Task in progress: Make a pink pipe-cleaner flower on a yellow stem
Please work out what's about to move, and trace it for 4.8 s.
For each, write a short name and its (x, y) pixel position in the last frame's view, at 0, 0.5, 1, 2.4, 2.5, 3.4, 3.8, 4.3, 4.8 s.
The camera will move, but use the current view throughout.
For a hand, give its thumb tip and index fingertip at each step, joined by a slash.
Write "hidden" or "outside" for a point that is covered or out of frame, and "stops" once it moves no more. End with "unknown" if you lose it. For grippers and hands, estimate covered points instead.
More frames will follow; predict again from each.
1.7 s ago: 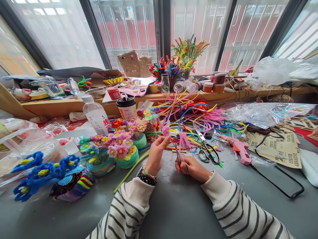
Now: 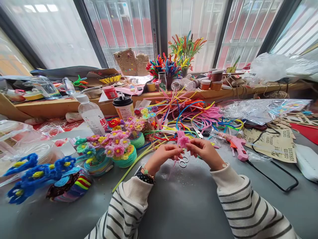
pink pipe-cleaner flower: (183, 141) (179, 145) (179, 146) (183, 142) (186, 141) (178, 145) (179, 146) (180, 147) (182, 146)
left hand: (182, 150)/(184, 154) (181, 147)/(179, 149) (180, 148)/(178, 151) (180, 148)/(183, 141) (184, 150)/(186, 148) (179, 147)/(179, 147) (179, 148)/(180, 147) (182, 148)/(181, 147) (181, 148)/(181, 145)
right hand: (188, 145)/(187, 148) (182, 149)/(182, 152) (181, 149)/(182, 152) (187, 143)/(186, 144) (189, 140)/(188, 142) (183, 149)/(179, 148) (182, 148)/(179, 146) (184, 145)/(182, 146) (188, 142)/(186, 144)

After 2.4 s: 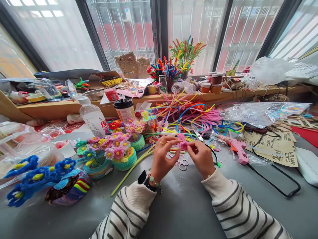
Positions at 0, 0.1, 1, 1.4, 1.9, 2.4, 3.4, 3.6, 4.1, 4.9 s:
pink pipe-cleaner flower: (183, 145) (186, 144) (178, 148) (179, 148) (180, 149) (182, 149) (177, 148) (176, 150) (165, 138) (161, 135)
left hand: (180, 151)/(183, 144) (184, 153)/(186, 151) (179, 150)/(179, 150) (179, 151)/(180, 149) (182, 151)/(181, 150) (181, 151)/(181, 147) (176, 148)/(178, 147) (176, 150)/(177, 152) (168, 143)/(169, 137) (164, 138)/(166, 137)
right hand: (187, 146)/(186, 147) (188, 143)/(188, 144) (183, 152)/(179, 151) (182, 151)/(179, 149) (184, 148)/(182, 148) (188, 145)/(186, 147) (189, 146)/(187, 149) (187, 147)/(187, 151) (189, 143)/(186, 150) (188, 170)/(188, 170)

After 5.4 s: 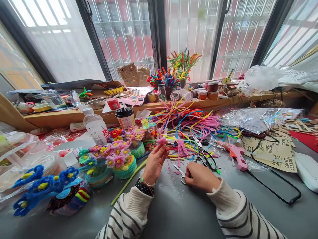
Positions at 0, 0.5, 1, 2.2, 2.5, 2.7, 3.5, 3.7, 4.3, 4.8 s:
pink pipe-cleaner flower: (162, 142) (163, 139) (163, 141) (162, 139) (170, 143) (175, 145) (176, 144) (173, 143) (174, 144) (170, 143)
small silver scissors: (181, 174) (181, 171) (183, 171) (179, 162) stops
left hand: (165, 147)/(165, 143) (163, 145)/(164, 146) (164, 147)/(166, 147) (165, 147)/(167, 149) (171, 150)/(173, 150) (173, 152)/(175, 149) (177, 157)/(180, 160) (177, 158)/(178, 162) (178, 158)/(178, 164) (178, 156)/(176, 164)
right hand: (187, 177)/(188, 178) (185, 174)/(187, 175) (189, 175)/(189, 173) (181, 164)/(183, 168) (177, 163)/(182, 168) (175, 168)/(181, 170) (177, 163)/(186, 168) (176, 165)/(184, 170) (176, 166)/(184, 172) (176, 165)/(183, 173)

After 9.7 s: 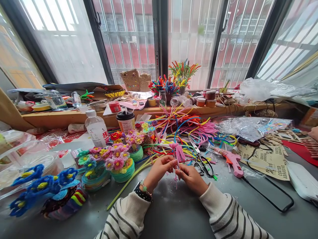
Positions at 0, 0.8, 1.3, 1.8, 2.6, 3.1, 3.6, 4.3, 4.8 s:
pink pipe-cleaner flower: (173, 147) (169, 143) (163, 145) (163, 145) (165, 141) (163, 143) (160, 143) (162, 144) (162, 140)
left hand: (177, 160)/(176, 165) (175, 158)/(175, 160) (169, 154)/(168, 153) (165, 153)/(167, 150) (174, 158)/(174, 155) (171, 155)/(172, 154) stops
right hand: (176, 170)/(180, 179) (177, 165)/(181, 175) (178, 166)/(187, 175) (182, 172)/(185, 174) (180, 165)/(178, 167) (175, 172)/(176, 175) (175, 171)/(175, 173) (175, 171)/(175, 174) (178, 165)/(177, 169)

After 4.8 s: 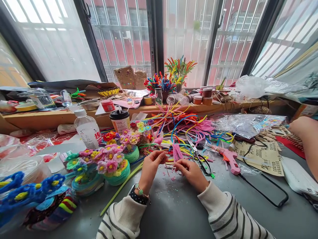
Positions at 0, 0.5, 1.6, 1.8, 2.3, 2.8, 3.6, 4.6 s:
pink pipe-cleaner flower: (158, 140) (160, 139) (158, 138) (161, 139) (165, 144) (177, 153) (164, 154) (167, 147)
small silver scissors: (172, 167) (175, 168) (185, 168) (186, 163) hidden hidden hidden hidden
left hand: (166, 154)/(167, 154) (165, 153)/(163, 155) (162, 151)/(162, 152) (163, 152)/(164, 151) (168, 157)/(169, 154) (175, 165)/(176, 165) (170, 159)/(172, 158) (178, 169)/(174, 146)
right hand: (175, 165)/(174, 170) (179, 167)/(179, 167) (186, 169)/(186, 171) (187, 164)/(186, 166) (176, 167)/(174, 165) (172, 171)/(173, 172) (173, 171)/(176, 174) (177, 167)/(173, 166)

